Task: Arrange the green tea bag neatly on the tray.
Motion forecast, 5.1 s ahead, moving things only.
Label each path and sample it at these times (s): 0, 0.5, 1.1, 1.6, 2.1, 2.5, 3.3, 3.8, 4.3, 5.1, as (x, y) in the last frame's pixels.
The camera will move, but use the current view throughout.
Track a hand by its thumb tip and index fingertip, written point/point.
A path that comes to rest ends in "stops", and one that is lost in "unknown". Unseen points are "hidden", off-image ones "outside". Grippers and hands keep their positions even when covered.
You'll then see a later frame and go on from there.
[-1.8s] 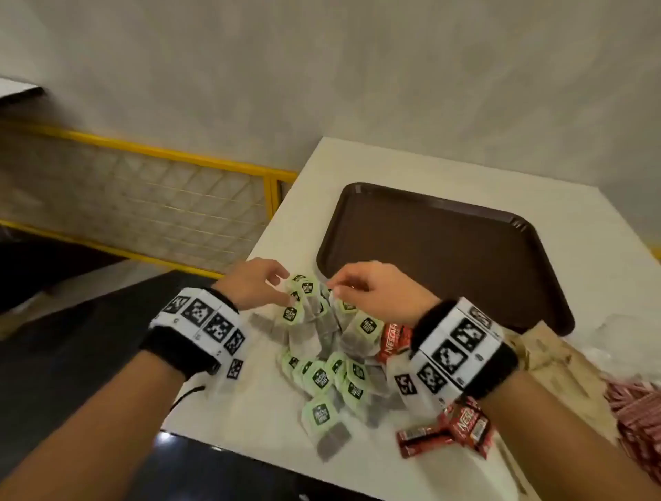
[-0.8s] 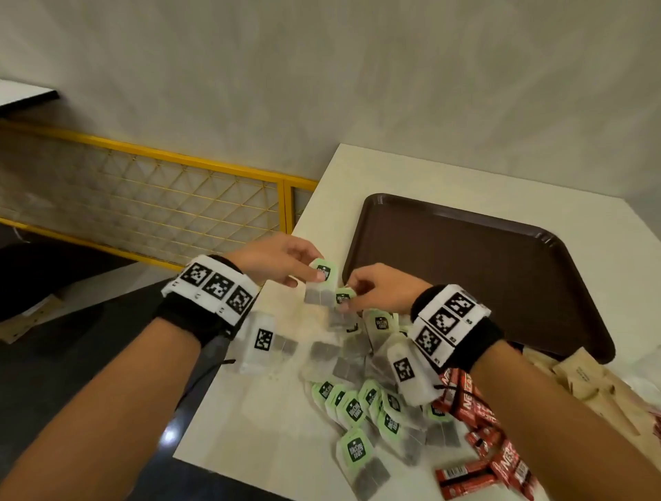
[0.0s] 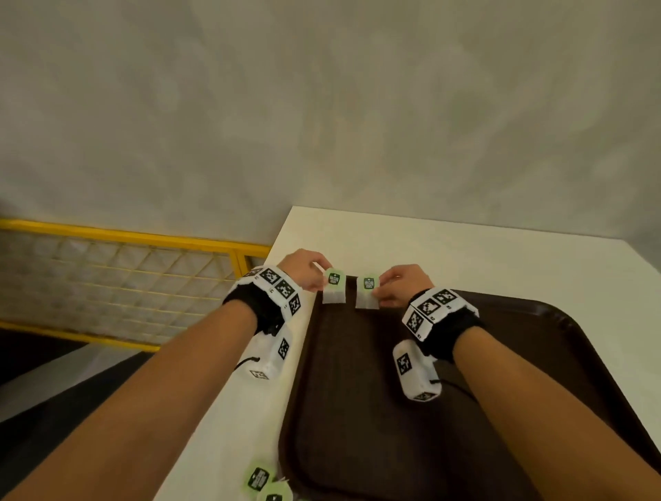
green tea bag: (334, 286) (341, 282) (342, 280) (343, 272) stops
green tea bag: (368, 291) (364, 288) (362, 284) (364, 279) (366, 273) stops
green tea bag: hidden hidden hidden hidden hidden hidden (314, 313) (336, 288) (340, 286) (341, 284)
green tea bag: hidden hidden hidden hidden (280, 482) (280, 481) (362, 325) (363, 292) stops
left hand: (323, 285)/(331, 277) (342, 279)/(336, 259) (336, 295)/(337, 285) (326, 315)/(323, 298) (254, 500)/(255, 439) outside/(253, 461) (297, 312)/(304, 311) (332, 276)/(338, 273) (341, 273)/(344, 266) (341, 305)/(336, 287)
right hand: (372, 300)/(377, 289) (364, 290)/(380, 284) (364, 302)/(371, 295) (337, 319)/(346, 311) outside/(269, 480) outside (364, 317)/(371, 322) (366, 285)/(370, 281) (367, 282)/(373, 273) (359, 307)/(368, 288)

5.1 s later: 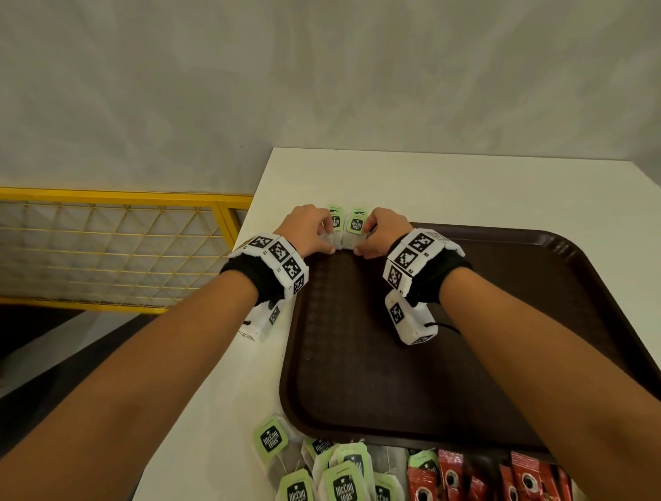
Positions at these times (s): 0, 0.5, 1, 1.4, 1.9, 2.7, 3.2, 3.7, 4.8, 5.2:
green tea bag: (277, 448) (277, 448) (277, 448) (281, 443) (280, 448) (321, 248) (332, 239) (332, 239) (331, 234) (331, 234)
green tea bag: hidden hidden hidden (346, 488) (349, 494) (359, 252) (356, 241) (359, 242) (356, 234) (356, 234)
left hand: (335, 250)/(328, 231) (331, 242)/(328, 225) (289, 376)/(289, 359) (282, 464)/(268, 406) (281, 455)/(277, 433) (310, 243)/(315, 233) (325, 228)/(323, 220) (318, 229)/(318, 222) (319, 284)/(321, 264) outside/(289, 458)
right hand: (354, 251)/(363, 230) (364, 243)/(367, 224) (303, 349)/(305, 328) outside/(334, 465) outside/(344, 483) (368, 253)/(359, 239) (362, 238)/(362, 229) (355, 240)/(371, 237) (332, 293)/(325, 279) (348, 487)/(317, 449)

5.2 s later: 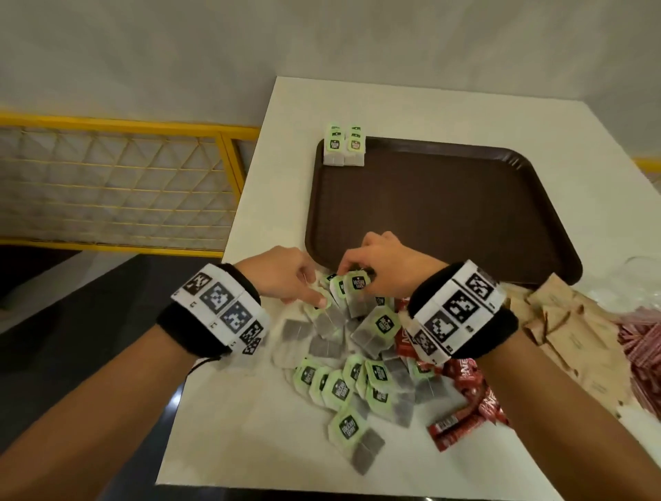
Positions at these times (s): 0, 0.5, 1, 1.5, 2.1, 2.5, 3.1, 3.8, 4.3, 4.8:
green tea bag: (324, 312) (326, 308) (316, 204) (331, 159) (334, 155) stops
green tea bag: (358, 291) (359, 293) (372, 215) (360, 162) (355, 159) stops
green tea bag: hidden hidden (348, 296) (348, 296) (348, 296) (348, 296) (348, 296) (348, 296) (345, 293) (347, 282)
left hand: (329, 302)/(315, 284) (328, 310)/(322, 293) (312, 200)/(320, 193) (322, 148)/(329, 141) (326, 143)/(329, 138) (337, 150)/(332, 140) (336, 168)/(332, 148) (340, 202)/(335, 190) (294, 358)/(309, 314) (303, 338)/(307, 329)
right hand: (358, 289)/(336, 272) (358, 296)/(346, 272) (379, 210)/(378, 202) (366, 150)/(364, 144) (354, 149)/(357, 143) (348, 163)/(364, 156) (349, 170)/(358, 165) (340, 192)/(342, 181) (348, 305)/(327, 274) (348, 294)/(343, 274)

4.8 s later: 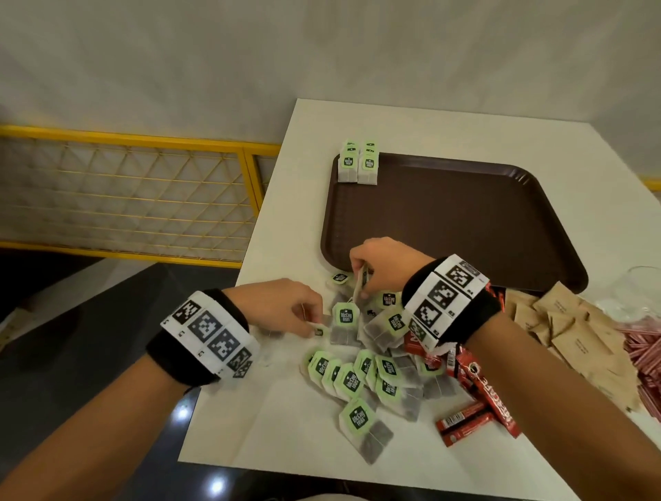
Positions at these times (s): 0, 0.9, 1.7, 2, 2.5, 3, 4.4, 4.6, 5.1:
green tea bag: (315, 332) (345, 177) (348, 175) (348, 175) (348, 175) (348, 173) (348, 173) (348, 173) hidden
green tea bag: (359, 283) (372, 178) (369, 171) (369, 171) (366, 171) hidden (364, 172) (364, 172) hidden
green tea bag: (268, 339) (268, 339) (268, 339) (268, 339) (268, 339) (268, 339) (308, 255) (324, 216) (350, 180)
green tea bag: (345, 323) (345, 323) (345, 323) (345, 323) (345, 323) (345, 323) (351, 262) (368, 216) (370, 186)
left hand: (317, 333)/(321, 325) (334, 173)/(342, 160) (346, 166)/(348, 154) (350, 179)/(348, 162) (348, 187)/(346, 167) (354, 166)/(348, 161) (301, 244)/(305, 245) (318, 203)/(326, 200) (349, 167)/(354, 163)
right hand: (360, 294)/(355, 275) (377, 177)/(371, 170) (366, 168)/(379, 161) (362, 171)/(376, 173) (366, 182)/(375, 171) (348, 176)/(354, 171) (347, 261)/(348, 257) (372, 210)/(366, 206) (375, 177)/(375, 172)

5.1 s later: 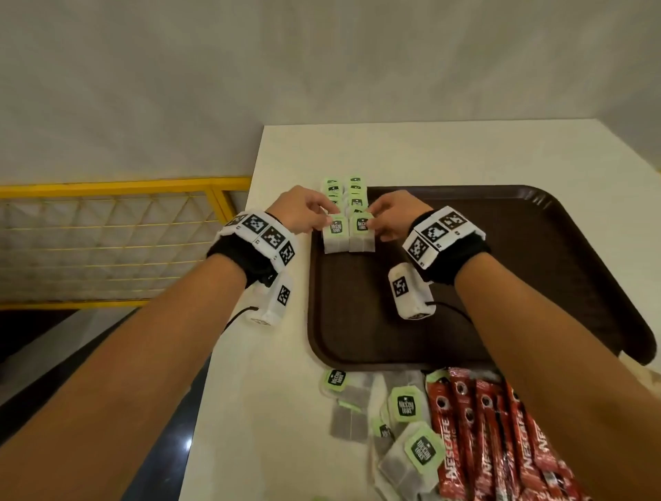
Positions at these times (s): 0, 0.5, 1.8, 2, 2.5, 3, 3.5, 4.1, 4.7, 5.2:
green tea bag: (413, 460) (413, 460) (413, 460) (417, 458) (376, 376) (359, 375) (335, 368) (319, 255) (333, 243) (335, 240)
green tea bag: hidden hidden hidden hidden hidden (385, 435) (393, 433) (365, 228) (362, 234) (361, 238)
left hand: (333, 217)/(338, 209) (332, 215)/(332, 209) (387, 432)/(384, 401) (424, 479)/(401, 425) (375, 372)/(375, 366) (356, 369)/(357, 362) (331, 366)/(335, 352) (311, 243)/(316, 249) (327, 226)/(318, 219) (335, 256)/(335, 241)
right hand: (366, 224)/(365, 216) (361, 224)/(366, 214) (385, 374)/(392, 354) (414, 447)/(419, 410) (404, 481)/(401, 409) (381, 484)/(370, 421) (395, 469)/(370, 447) (363, 235)/(371, 236) (361, 256)/(363, 243) (364, 252)/(368, 242)

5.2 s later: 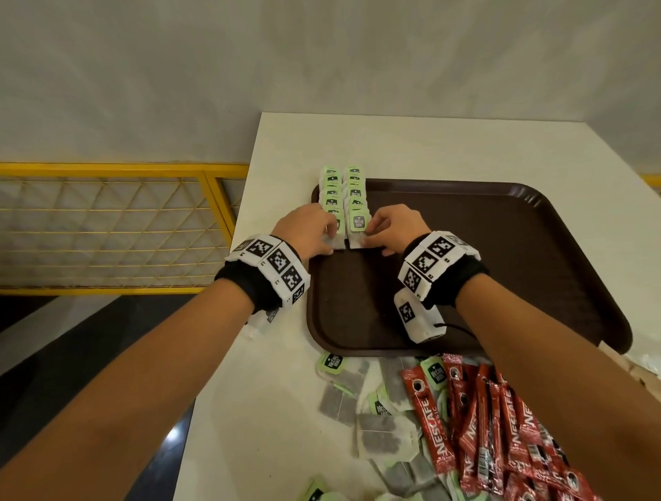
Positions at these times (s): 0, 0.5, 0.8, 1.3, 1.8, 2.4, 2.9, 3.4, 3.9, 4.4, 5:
green tea bag: (342, 369) (342, 369) (342, 369) (335, 372) (323, 391) (321, 384) (283, 329) (319, 298) (334, 241) stops
green tea bag: (386, 436) (386, 436) (386, 436) (386, 436) (373, 428) (392, 387) (381, 330) (381, 295) (364, 248) (360, 240) (360, 239)
left hand: (334, 245)/(334, 231) (334, 241)/(333, 227) (335, 247)/(334, 229) (333, 384)/(345, 370) (341, 413)/(342, 403) (327, 413)/(328, 387) (292, 351)/(310, 310) (316, 297)/(333, 290) (331, 229)/(343, 219) (332, 234)/(335, 217) (332, 258)/(332, 235)
right hand: (363, 242)/(366, 233) (360, 245)/(363, 233) (363, 240)/(371, 228) (380, 416)/(376, 385) (383, 446)/(377, 412) (401, 373)/(392, 370) (389, 326)/(382, 315) (383, 286)/(386, 282) (367, 244)/(369, 235) (362, 237)/(368, 227) (358, 259)/(371, 234)

